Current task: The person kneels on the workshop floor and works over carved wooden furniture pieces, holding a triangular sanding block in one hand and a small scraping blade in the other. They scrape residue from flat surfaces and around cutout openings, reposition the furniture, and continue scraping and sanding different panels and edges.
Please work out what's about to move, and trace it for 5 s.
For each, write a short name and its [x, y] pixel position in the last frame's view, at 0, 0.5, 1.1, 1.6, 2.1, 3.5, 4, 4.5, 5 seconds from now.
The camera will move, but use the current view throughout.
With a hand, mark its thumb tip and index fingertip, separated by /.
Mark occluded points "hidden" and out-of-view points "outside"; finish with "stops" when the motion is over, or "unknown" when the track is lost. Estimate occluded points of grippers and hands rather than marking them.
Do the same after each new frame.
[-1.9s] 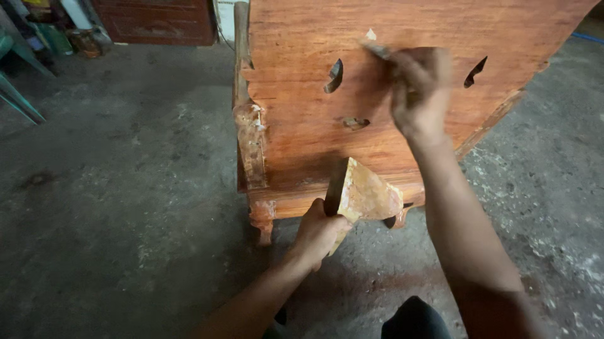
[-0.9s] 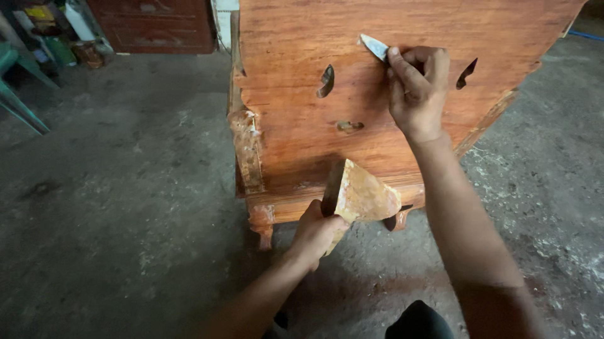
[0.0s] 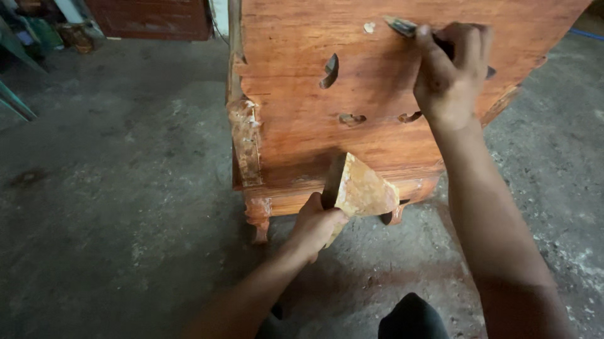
triangular wooden block: [361, 187] [363, 187] [358, 187] [352, 189] [345, 188] [350, 194] [348, 195] [334, 205] [287, 226]
small scraping knife: [408, 29] [380, 45] [381, 45] [321, 44] [284, 97] [272, 100] [279, 104] [376, 153] [328, 248]
left hand: [345, 214]/[337, 205] [346, 215]/[337, 204] [342, 214]/[334, 204] [340, 213]/[330, 206] [338, 214]/[325, 209] [341, 216]/[325, 208] [341, 217]/[325, 210] [328, 230]/[322, 225] [278, 276]/[269, 266]
right hand: [429, 44]/[416, 30] [411, 73]/[392, 45] [408, 65]/[394, 46] [349, 72]/[333, 50] [317, 112]/[290, 93] [307, 114]/[279, 98] [309, 116]/[285, 99] [385, 169]/[379, 159] [334, 260]/[328, 246]

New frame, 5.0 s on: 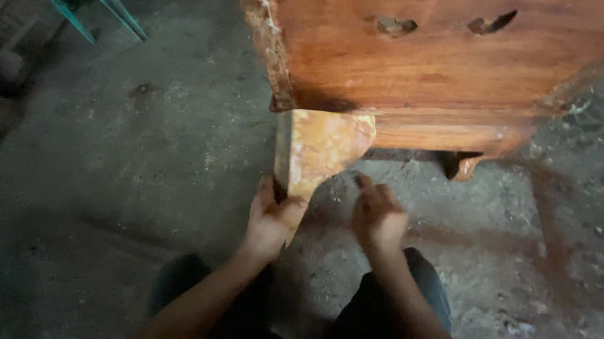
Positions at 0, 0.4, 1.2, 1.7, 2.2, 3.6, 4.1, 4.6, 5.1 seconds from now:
triangular wooden block: [319, 149] [358, 159] [351, 177] [345, 173] [353, 175] [362, 162] [359, 170] [366, 164] [396, 200]
small scraping knife: [361, 180] [380, 172] [341, 50] [338, 19] outside [340, 86] [380, 118] [372, 137] [514, 273]
left hand: [300, 196]/[295, 185] [332, 205]/[325, 193] [339, 199]/[333, 189] [335, 195]/[330, 187] [340, 197]/[336, 188] [340, 189]/[338, 184] [345, 196]/[338, 192] [345, 198]/[339, 190] [367, 220]/[363, 220]
right hand: [366, 194]/[361, 178] [388, 188]/[388, 177] [342, 76]/[344, 57] [341, 51]/[338, 27] [360, 25]/[329, 1] [365, 106]/[354, 87] [391, 137]/[386, 120] [392, 155]/[385, 144] [518, 298]/[521, 291]

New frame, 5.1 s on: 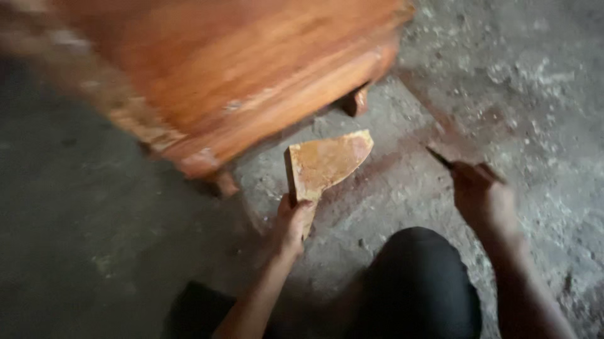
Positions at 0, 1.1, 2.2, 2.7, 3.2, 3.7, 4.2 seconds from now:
triangular wooden block: [324, 164] [361, 198] stops
small scraping knife: [442, 159] [372, 211] [375, 191] [358, 210] [387, 220] [388, 210] [357, 215]
left hand: [313, 199]/[309, 201] [334, 236]/[325, 233] [333, 235]/[328, 234] [334, 235]/[328, 233] [334, 236]/[327, 234] [330, 234]/[325, 231] [337, 233]/[320, 220]
right hand: [456, 175]/[454, 169] [381, 227]/[377, 210] [376, 209]/[373, 194] [360, 211]/[358, 200] [386, 227]/[387, 219] [382, 215]/[382, 207] [369, 224]/[361, 211]

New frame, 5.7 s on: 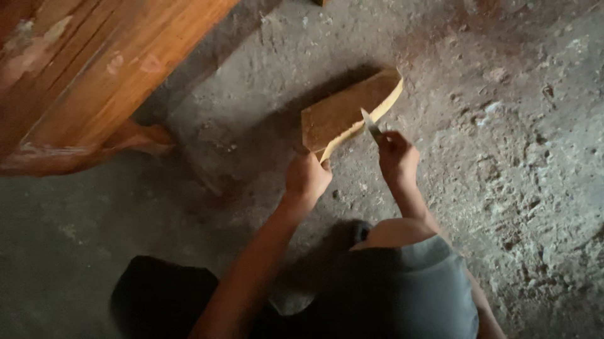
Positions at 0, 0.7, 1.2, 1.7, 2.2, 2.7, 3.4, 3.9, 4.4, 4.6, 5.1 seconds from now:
triangular wooden block: [346, 110] [348, 123] [348, 118] [413, 158] stops
small scraping knife: [374, 130] [377, 150] [364, 157] outside outside hidden hidden hidden hidden hidden hidden
left hand: [328, 161]/[308, 155] [325, 174]/[297, 158] [326, 170]/[313, 157] [166, 23]/outside unknown
right hand: [382, 138]/[383, 137] [388, 163]/[381, 150] [376, 162]/[364, 147] [463, 24]/outside outside unknown

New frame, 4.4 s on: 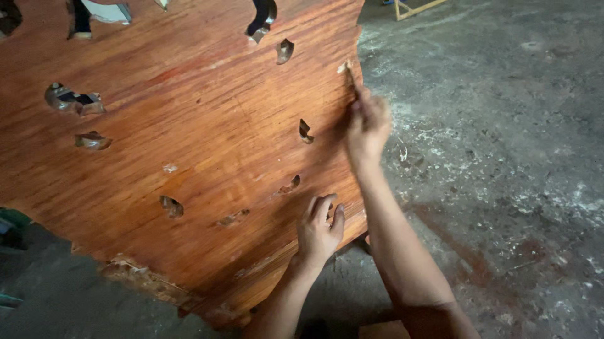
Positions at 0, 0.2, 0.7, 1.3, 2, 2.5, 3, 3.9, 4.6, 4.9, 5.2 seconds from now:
small scraping knife: [354, 81] [358, 81] [360, 81] [328, 92] [339, 34] [309, 48] [352, 31] [362, 20] [368, 20] outside outside
left hand: [340, 205]/[335, 197] [342, 204]/[336, 195] [345, 205]/[340, 195] [339, 207]/[334, 197] [336, 206]/[331, 196] [334, 204]/[329, 195] [335, 200]/[328, 190] [337, 197]/[331, 188] stops
right hand: [361, 103]/[360, 85] [359, 104]/[355, 86] [361, 110]/[355, 86] [352, 104]/[345, 84] [340, 57]/[343, 25] [337, 77]/[331, 46] [349, 56]/[345, 29] [360, 42]/[365, 8] [367, 41]/[364, 14] outside outside

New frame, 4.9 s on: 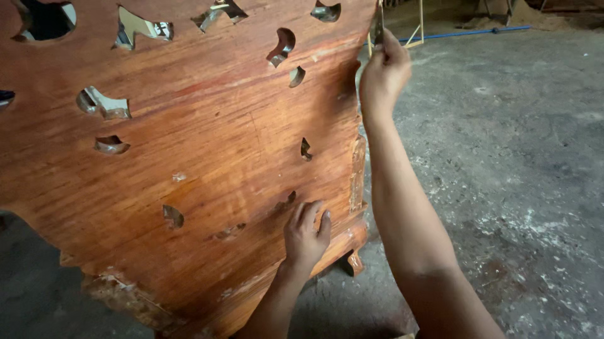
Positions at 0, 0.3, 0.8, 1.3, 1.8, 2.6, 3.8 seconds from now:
small scraping knife: [379, 25] [388, 17] [326, 58] [324, 61] [338, 70] [311, 75] [315, 70]
left hand: [326, 211]/[322, 203] [323, 212]/[318, 203] [321, 212]/[315, 204] [324, 212]/[318, 203] [326, 211]/[321, 202] [318, 212]/[312, 203] [312, 212]/[305, 204]
right hand: [380, 39]/[381, 15] [385, 23]/outside [344, 76]/[337, 53] [344, 75]/[331, 61] [351, 81]/[351, 75] [321, 103]/[319, 82] [318, 106]/[311, 83]

